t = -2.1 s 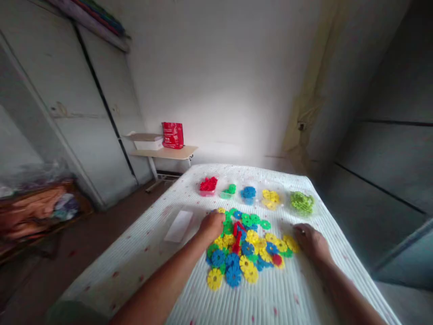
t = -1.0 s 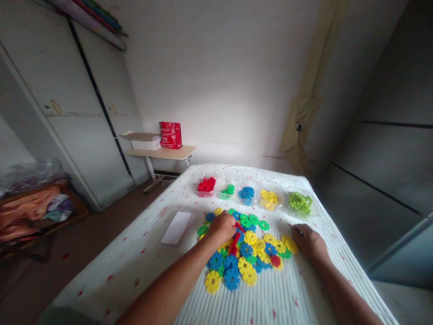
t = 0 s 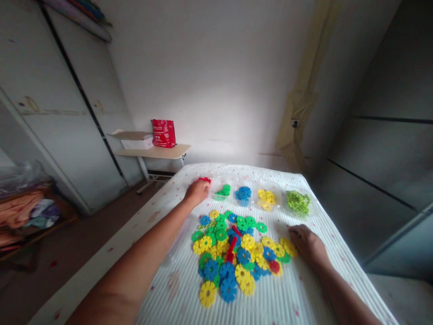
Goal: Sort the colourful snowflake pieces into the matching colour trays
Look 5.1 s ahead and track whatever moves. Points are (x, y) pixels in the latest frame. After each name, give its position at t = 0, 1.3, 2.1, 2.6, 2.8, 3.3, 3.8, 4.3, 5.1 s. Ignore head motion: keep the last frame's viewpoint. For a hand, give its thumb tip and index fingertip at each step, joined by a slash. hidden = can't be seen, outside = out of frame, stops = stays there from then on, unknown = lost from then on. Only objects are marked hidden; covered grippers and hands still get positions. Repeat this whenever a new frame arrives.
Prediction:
red plastic stick: (233, 245) hidden (208, 183) hidden hidden hidden hidden hidden hidden
red plastic stick: (237, 231) (239, 229) (209, 183) hidden hidden hidden hidden hidden hidden
red cube piece: (274, 266) (274, 266) (274, 266) (274, 266) (274, 266) (274, 266) (269, 260) (264, 253) hidden
left hand: (207, 190)/(211, 191) (231, 228)/(238, 229) (208, 190)/(209, 187) (209, 191)/(212, 189) (219, 217)/(223, 216) (227, 255)/(231, 259) (284, 279)/(278, 273) (262, 254)/(263, 255) (196, 177)/(197, 176)

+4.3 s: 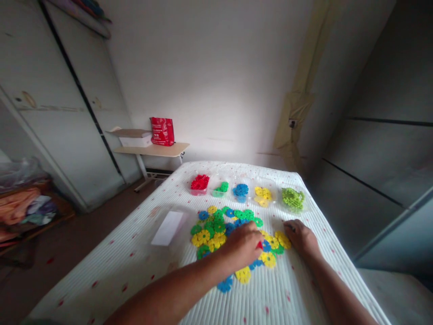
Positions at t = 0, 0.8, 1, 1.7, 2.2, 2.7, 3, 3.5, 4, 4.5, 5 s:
green snowflake piece: (258, 222) (258, 222) (258, 222) (258, 222) (258, 222) (258, 220) (258, 219) (259, 219) (257, 219) (258, 214) (252, 215)
left hand: (257, 245)/(258, 246) (195, 174)/(195, 173) (191, 174)/(193, 174) (212, 307)/(226, 262) (241, 274)/(246, 243) (234, 247)/(237, 230) (232, 250)/(234, 234) (225, 237)/(228, 232) (224, 237)/(226, 233) stops
right hand: (288, 227)/(284, 227) (287, 227)/(283, 228) (287, 227)/(283, 228) (286, 225)/(283, 227) (274, 225)/(272, 229) (253, 218)/(246, 214) (264, 222)/(258, 223) (262, 223)/(256, 213) (258, 223)/(258, 217) (258, 219)/(257, 213) (252, 221)/(249, 215)

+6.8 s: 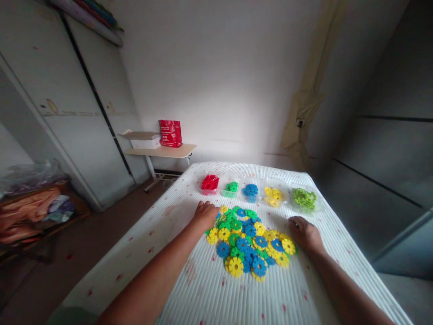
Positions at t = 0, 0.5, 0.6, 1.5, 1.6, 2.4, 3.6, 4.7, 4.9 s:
blue snowflake piece: hidden (220, 208) (227, 206) (242, 205) (246, 206) (253, 217) (254, 217) hidden hidden
left hand: (212, 216)/(219, 213) (216, 211)/(219, 210) (223, 210)/(225, 207) (240, 212)/(242, 205) (245, 214)/(248, 205) (249, 221)/(254, 214) (251, 223)/(256, 216) (240, 223)/(246, 223) (232, 231)/(239, 229)
right hand: (291, 223)/(287, 223) (291, 223)/(286, 223) (291, 223)/(286, 224) (290, 222)/(286, 223) (290, 222)/(287, 224) (291, 222)/(286, 223) (291, 222)/(287, 223) (293, 224)/(287, 224) (296, 232)/(290, 229)

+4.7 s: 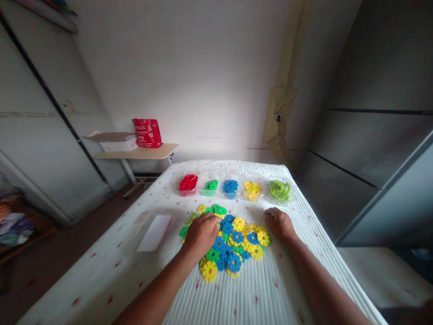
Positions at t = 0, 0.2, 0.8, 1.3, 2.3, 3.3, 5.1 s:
yellow snowflake piece: (263, 237) (263, 237) (265, 231) (265, 231) (259, 229) (252, 224) hidden
left hand: (214, 222)/(222, 222) (207, 232)/(214, 228) (205, 231)/(212, 228) (205, 230)/(211, 228) (205, 231)/(211, 229) (204, 230)/(211, 229) (223, 209)/(221, 205)
right hand: (268, 216)/(264, 217) (270, 224)/(266, 222) (271, 241)/(263, 229) (273, 237)/(267, 230) (259, 236)/(254, 226) (251, 228)/(250, 221) (268, 214)/(266, 216)

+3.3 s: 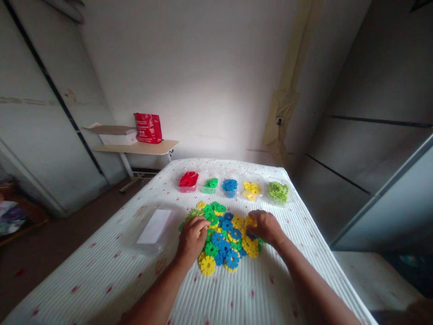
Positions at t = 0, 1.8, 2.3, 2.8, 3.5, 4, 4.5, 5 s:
green snowflake piece: (221, 209) (221, 206) (223, 210) (214, 200) (217, 202) (215, 182) hidden hidden
left hand: (204, 226)/(211, 225) (222, 207)/(220, 203) (221, 215)/(223, 210) (216, 205)/(216, 199) (214, 207)/(218, 201) (212, 181)/(212, 177) (200, 221)/(206, 216) (202, 222)/(207, 218)
right hand: (250, 226)/(249, 220) (266, 213)/(264, 216) (266, 214)/(264, 216) (266, 214)/(264, 216) (266, 214)/(264, 216) (266, 214)/(264, 215) (266, 215)/(263, 215) (258, 235)/(251, 227)

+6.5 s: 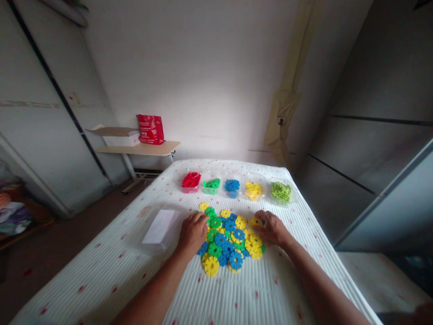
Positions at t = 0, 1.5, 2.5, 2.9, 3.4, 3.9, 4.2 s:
yellow snowflake piece: (256, 222) (251, 203) hidden hidden hidden hidden hidden
blue snowflake piece: (255, 230) (255, 230) (255, 230) (255, 230) (255, 230) (267, 219) (272, 215)
left hand: (205, 223)/(210, 218) (205, 224)/(210, 219) (233, 266)/(235, 235) (251, 260)/(253, 238) (246, 248)/(247, 227) (271, 223)/(271, 219) (269, 221)/(269, 217)
right hand: (257, 225)/(256, 219) (249, 207)/(247, 203) (274, 215)/(271, 216) (274, 216)/(270, 216) (278, 216)/(271, 215) (283, 215)/(277, 214) (283, 215)/(277, 214)

